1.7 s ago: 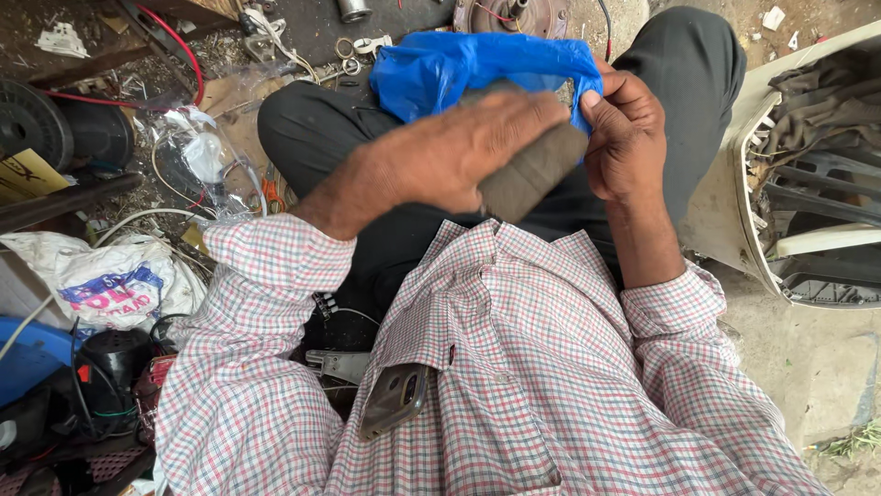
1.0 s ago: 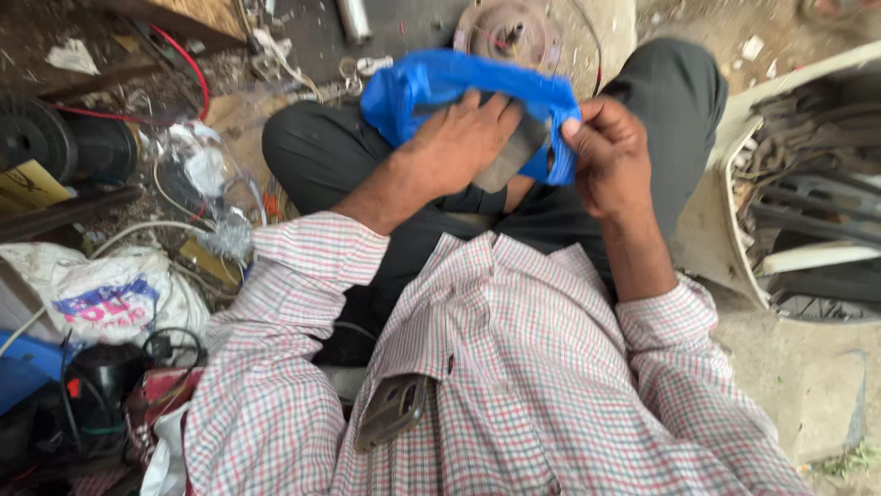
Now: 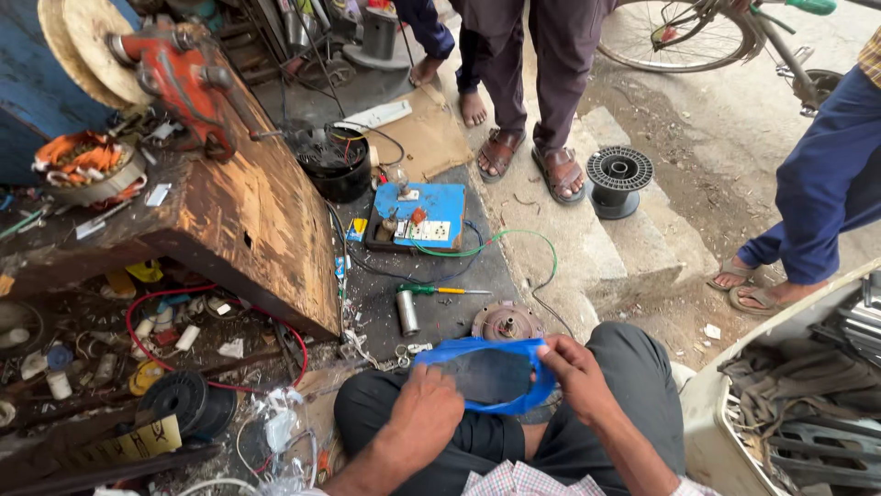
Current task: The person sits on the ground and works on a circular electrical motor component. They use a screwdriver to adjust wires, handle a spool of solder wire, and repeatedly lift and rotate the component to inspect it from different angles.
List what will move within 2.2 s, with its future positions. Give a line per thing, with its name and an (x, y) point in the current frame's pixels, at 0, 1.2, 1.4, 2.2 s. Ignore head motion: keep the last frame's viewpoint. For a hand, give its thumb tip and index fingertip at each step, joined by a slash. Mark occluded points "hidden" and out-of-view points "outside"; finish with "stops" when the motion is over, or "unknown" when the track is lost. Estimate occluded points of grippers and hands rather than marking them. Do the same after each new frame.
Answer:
blue plastic bag: (485, 375) (499, 415) (507, 431) (507, 427)
left hand: (447, 409)/(445, 410) (481, 393)/(483, 382) (478, 394)/(479, 386) (490, 373)/(495, 366)
right hand: (540, 353)/(535, 353) (496, 404)/(494, 394) (497, 397)/(496, 392) (526, 428)/(514, 414)

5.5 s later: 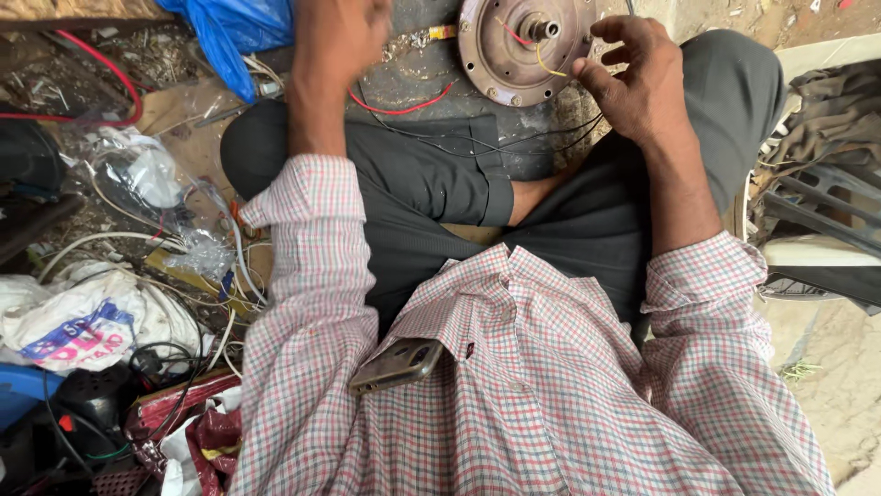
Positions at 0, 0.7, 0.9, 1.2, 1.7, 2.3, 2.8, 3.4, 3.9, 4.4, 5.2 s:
round maroon fan motor: (524, 39) (524, 39) (524, 39) (518, 27) (506, 27) (511, 29) (515, 38) (518, 36) (518, 31) (522, 55) (590, 192)
left hand: (379, 25)/(385, 18) (393, 39)/(388, 33) (395, 30)/(393, 19) outside outside (454, 14)/(436, 16) (457, 57)/(433, 60) (461, 62)/(443, 57) (458, 57)/(434, 55) outside/(449, 33) outside
right hand: (580, 67)/(601, 27) (574, 57)/(600, 20) (579, 52)/(604, 17) (572, 24)/outside (554, 14)/outside (568, 15)/outside (572, 18)/outside (579, 16)/(580, 4) (577, 16)/outside (627, 21)/(569, 15) (675, 117)/(594, 77)

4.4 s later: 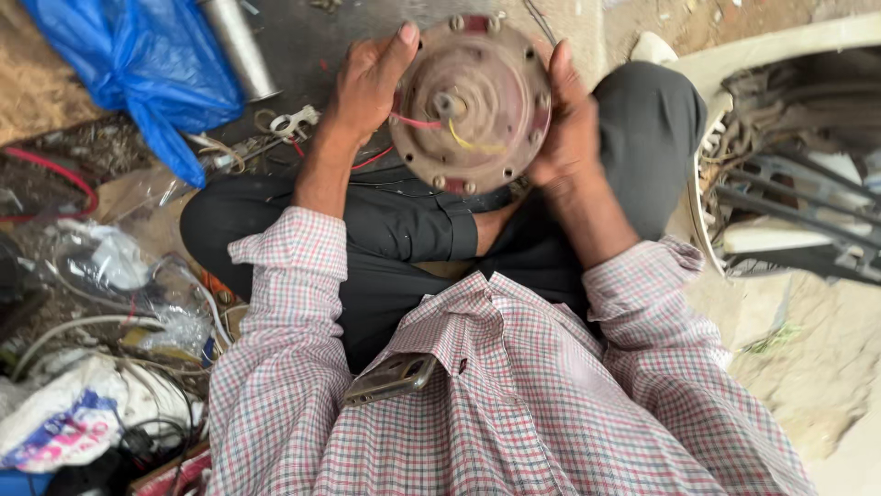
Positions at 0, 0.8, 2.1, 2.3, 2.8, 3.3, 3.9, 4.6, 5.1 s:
round maroon fan motor: (469, 105) (527, 178) (536, 183) (530, 187) (523, 177) (516, 191) (496, 226) (472, 234) (476, 229)
left hand: (409, 41)/(401, 77) (344, 19)/outside (579, 265)/(577, 219) (569, 268)/(582, 227) (581, 265)/(589, 227) (585, 270)/(590, 234) (575, 297)/(586, 271) (554, 314)/(571, 258) (566, 309)/(577, 254)
right hand: (564, 53)/(511, 51) (624, 132)/(543, 104) (610, 140)/(521, 110) (614, 139)/(527, 105) (442, 170)/(500, 163) (440, 181)/(495, 177) (440, 198)/(492, 203) (400, 203)/(472, 194) (407, 208)/(471, 198)

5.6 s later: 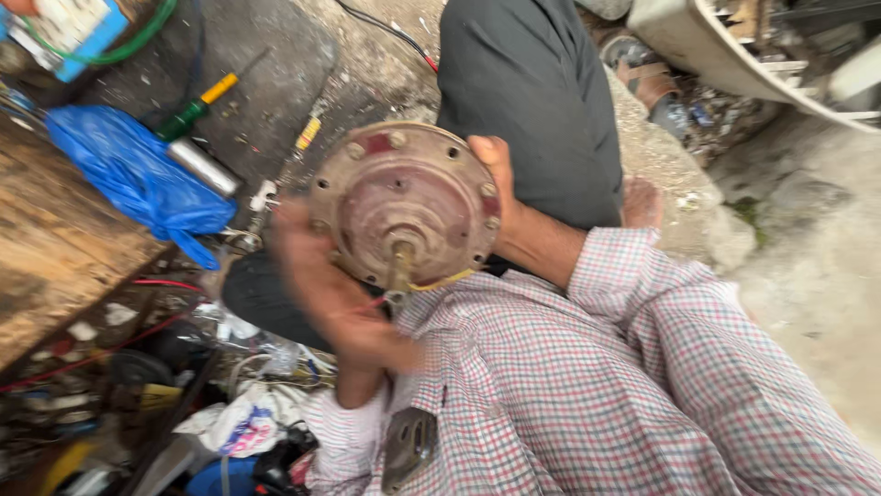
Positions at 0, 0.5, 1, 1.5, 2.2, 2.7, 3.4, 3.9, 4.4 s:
round maroon fan motor: (405, 207) (402, 211) (407, 202) (364, 124) (341, 98) (342, 84) (353, 69) (355, 100) (354, 103)
shiny metal cylinder: (204, 167) (204, 167) (204, 167) (204, 167) (204, 167) (244, 140) (298, 114) hidden hidden
left hand: (416, 305)/(338, 221) (384, 205)/(371, 182) (376, 155)/(385, 163) (331, 109)/(337, 103) (281, 126)/(254, 130) (289, 122)/(219, 129) (354, 122)/(285, 94) (277, 146)/(275, 154) (287, 134)/(290, 149)
right hand: (465, 149)/(400, 169) (393, 183)/(414, 172) (396, 138)/(439, 133) (372, 79)/(392, 50) (359, 51)/(375, 26) (370, 47)/(394, 29) (372, 46)/(391, 31) (390, 47)/(395, 36) (405, 22)/(409, 12)

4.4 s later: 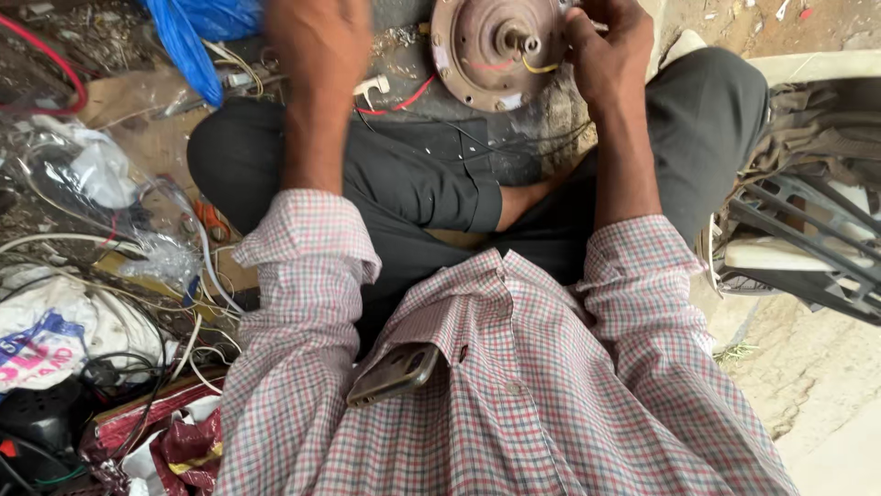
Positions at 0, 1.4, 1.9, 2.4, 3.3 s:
left hand: outside/(343, 5) outside outside outside outside
right hand: (577, 10)/(579, 3) outside (609, 20)/(617, 4) (576, 21)/(590, 16) (570, 23)/(580, 11)

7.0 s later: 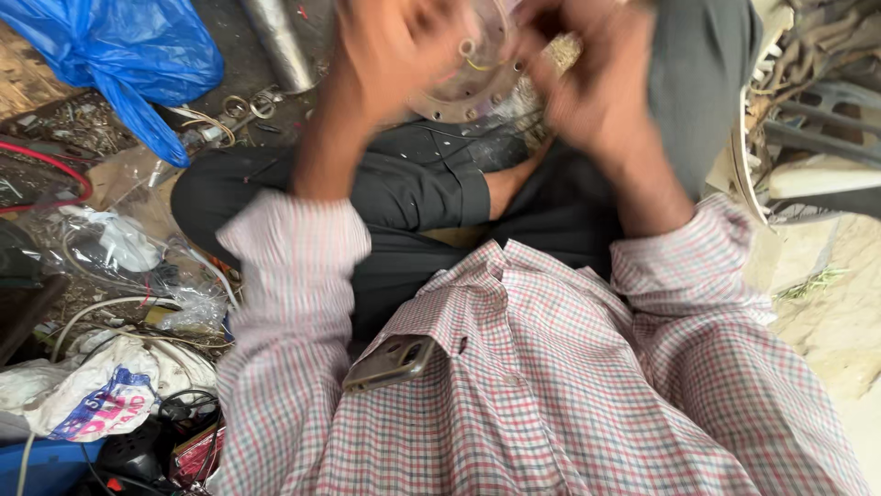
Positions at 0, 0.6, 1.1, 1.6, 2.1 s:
round maroon fan motor: (465, 62) (441, 2) (436, 17) (432, 32) (430, 23)
left hand: (476, 54)/(466, 18) (420, 88)/(417, 78) (433, 89)/(422, 80) (425, 85)/(414, 78) (419, 79)/(414, 71)
right hand: (515, 78)/(528, 59) (463, 68)/(461, 57) (459, 54)/(461, 60) (456, 54)/(454, 55) (453, 46)/(449, 43)

